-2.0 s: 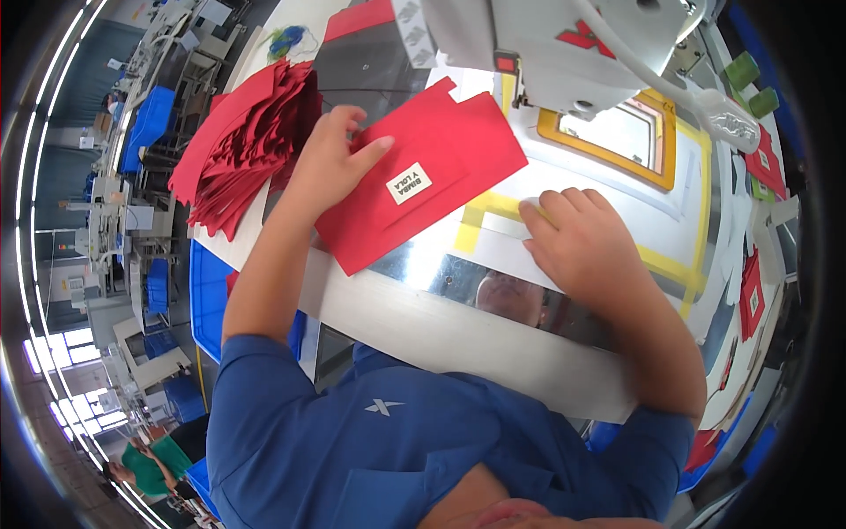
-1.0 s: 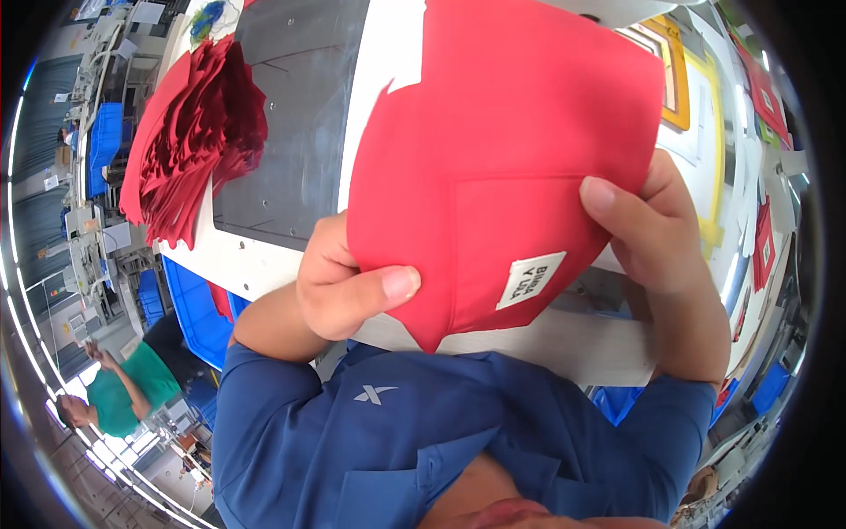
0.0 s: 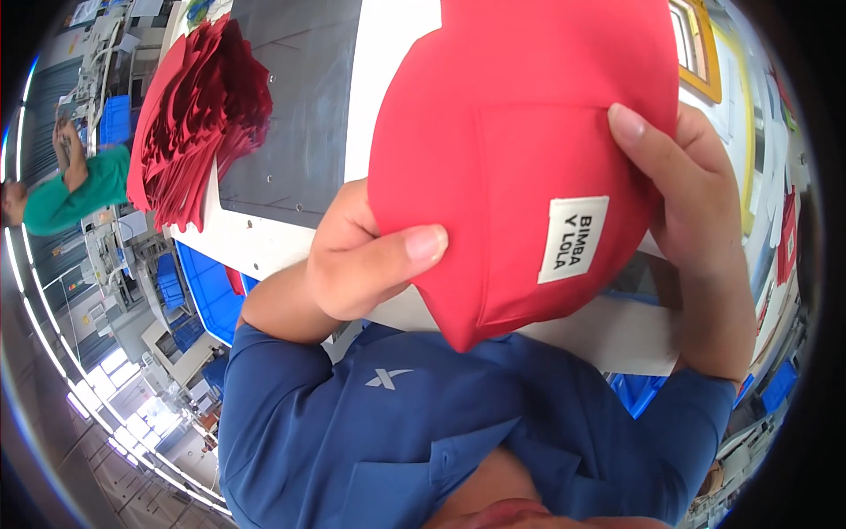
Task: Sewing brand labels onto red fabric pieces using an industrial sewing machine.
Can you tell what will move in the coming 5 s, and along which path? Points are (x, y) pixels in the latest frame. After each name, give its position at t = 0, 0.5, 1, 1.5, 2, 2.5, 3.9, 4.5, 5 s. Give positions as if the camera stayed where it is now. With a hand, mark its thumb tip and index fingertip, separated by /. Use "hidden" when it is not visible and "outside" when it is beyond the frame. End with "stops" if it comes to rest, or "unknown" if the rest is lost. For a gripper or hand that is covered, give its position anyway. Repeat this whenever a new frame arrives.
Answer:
red fabric panel with sewn labelled pocket: (522, 159) (521, 167) (528, 162) (480, 149) (517, 187) (465, 173) (220, 260) (250, 305) hidden
left hand: (423, 244)/(474, 223) (411, 241)/(470, 203) (433, 221)/(487, 188) (390, 135)/(437, 110) (444, 245)/(532, 156) (344, 187)/(438, 133) (187, 266)/(193, 252) (203, 281)/(212, 283) (308, 143)/(303, 112)
right hand: (621, 109)/(572, 102) (623, 110)/(576, 103) (616, 102)/(572, 98) (572, 186)/(548, 168) (543, 321)/(515, 238) (520, 322)/(500, 267) (648, 88)/(643, 102) (634, 75)/(627, 88) (692, 143)/(693, 138)

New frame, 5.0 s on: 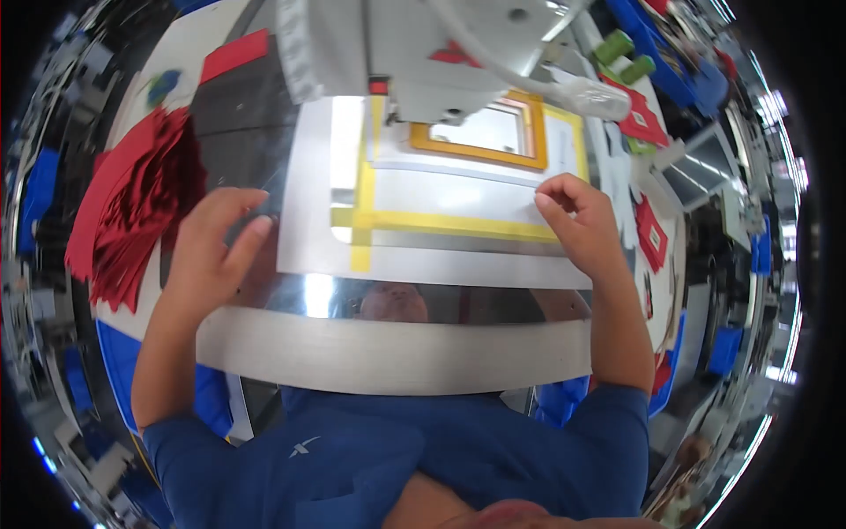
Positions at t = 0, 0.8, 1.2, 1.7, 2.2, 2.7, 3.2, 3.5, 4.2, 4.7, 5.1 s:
white backing strip: hidden hidden (670, 164) (476, 242) (471, 190) (475, 176) (500, 196) (498, 184) (493, 151) stops
left hand: (255, 225)/(254, 198) (457, 245)/(476, 216) (466, 255)/(481, 223) (478, 268)/(484, 234) (445, 192)/(433, 198) (476, 277)/(495, 219) (487, 288)/(511, 215) (485, 279)/(500, 206) (499, 268)/(517, 193) (505, 263)/(517, 191) (505, 262)/(521, 186)
right hand: (541, 201)/(543, 198) (644, 198)/(651, 197) (657, 170)/(664, 173) (514, 246)/(527, 234) (519, 196)/(529, 202) (524, 184)/(539, 199) (529, 180)/(546, 192) (537, 181)/(555, 190) (531, 212)/(526, 189) (543, 236)/(547, 183) (537, 179)/(535, 158)

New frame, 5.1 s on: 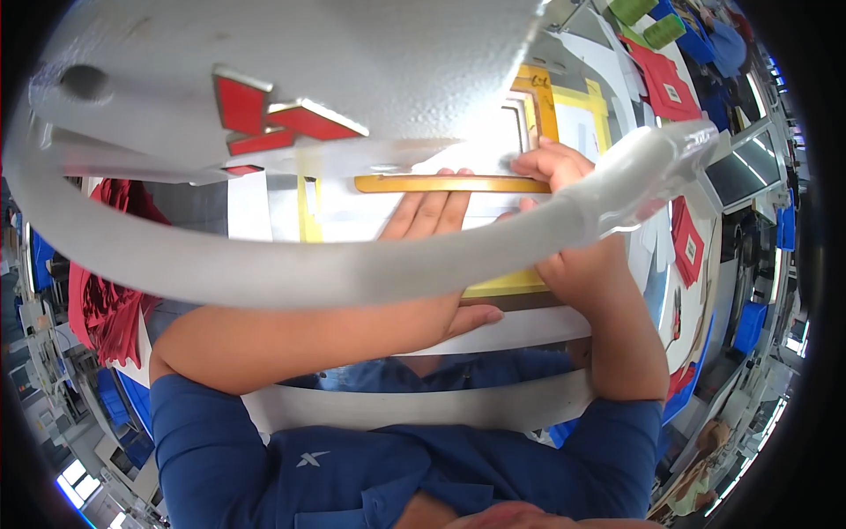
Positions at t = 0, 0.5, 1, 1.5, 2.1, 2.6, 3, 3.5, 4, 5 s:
white backing strip: (476, 167) (455, 164) hidden hidden hidden hidden hidden hidden hidden hidden
plain red fabric panel: hidden hidden (73, 285) (70, 257) (104, 220) (225, 194) (245, 201) (386, 167) (460, 159) (456, 192)
left hand: (493, 311)/(510, 214) (467, 308)/(474, 213) (309, 309)/(278, 236) (91, 268)/(86, 249) (169, 269)/(162, 223) (322, 315)/(277, 243) (317, 317)/(270, 236) (333, 288)/(292, 197) (380, 307)/(360, 214) (394, 322)/(389, 227)
right hand: (530, 205)/(526, 178) (528, 190)/(521, 172) (463, 185)/(442, 165) (509, 206)/(497, 166) (463, 262)/(456, 223) (370, 305)/(354, 274) (384, 282)/(383, 251) (514, 253)/(523, 228) (572, 242)/(582, 229) (564, 258)/(576, 247)

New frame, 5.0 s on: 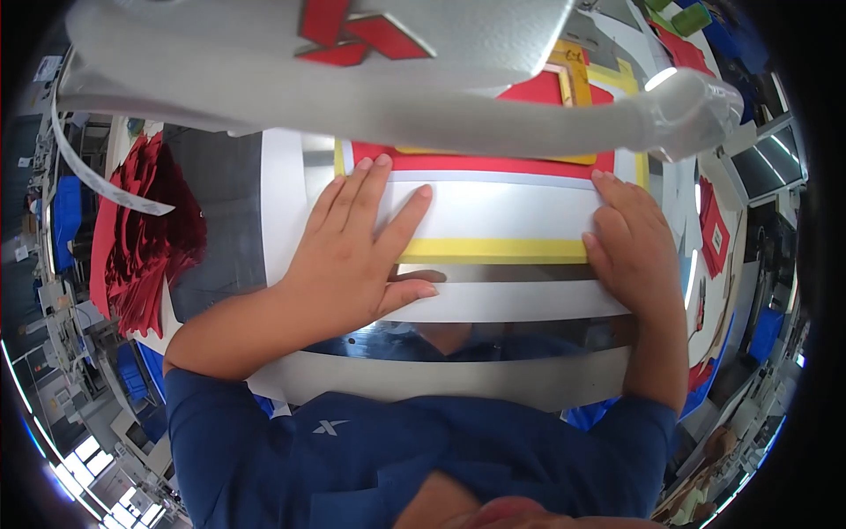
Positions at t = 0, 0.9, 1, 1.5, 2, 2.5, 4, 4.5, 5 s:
plain red fabric panel: (489, 161) (480, 93) (479, 93) (494, 115) (494, 126) (465, 163) stops
small red pocket piece with brand label: (714, 233) (714, 233) (714, 233) (714, 233) (714, 233) (705, 217) hidden (477, 118) (479, 123)
left hand: (423, 290)/(422, 192) (418, 293)/(413, 195) (417, 293)/(413, 195) (419, 291)/(413, 193) (432, 241)/(427, 142) (366, 204)/(356, 121) (424, 214)/(424, 147) (417, 210)/(413, 141) (420, 213)/(411, 138)
right hand: (594, 235)/(606, 223) (593, 230)/(603, 221) (592, 230)/(602, 221) (596, 229)/(603, 222) (602, 228)/(619, 212) (711, 226)/(713, 210) (481, 101)/(484, 88) (481, 115)/(460, 105) (463, 76)/(438, 61)

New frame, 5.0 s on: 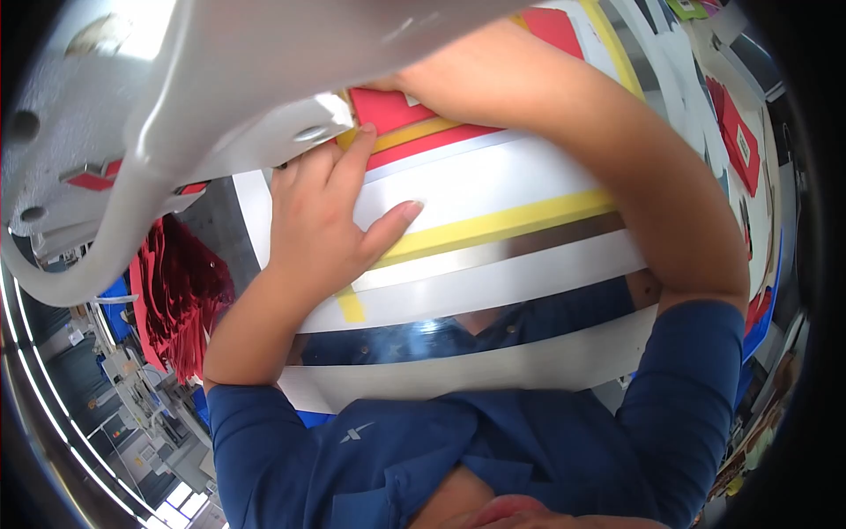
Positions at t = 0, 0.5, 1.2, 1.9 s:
right hand: (368, 62)/(348, 56) (392, 80)/(366, 78) (384, 80)/(364, 75) (396, 69)/(358, 68)

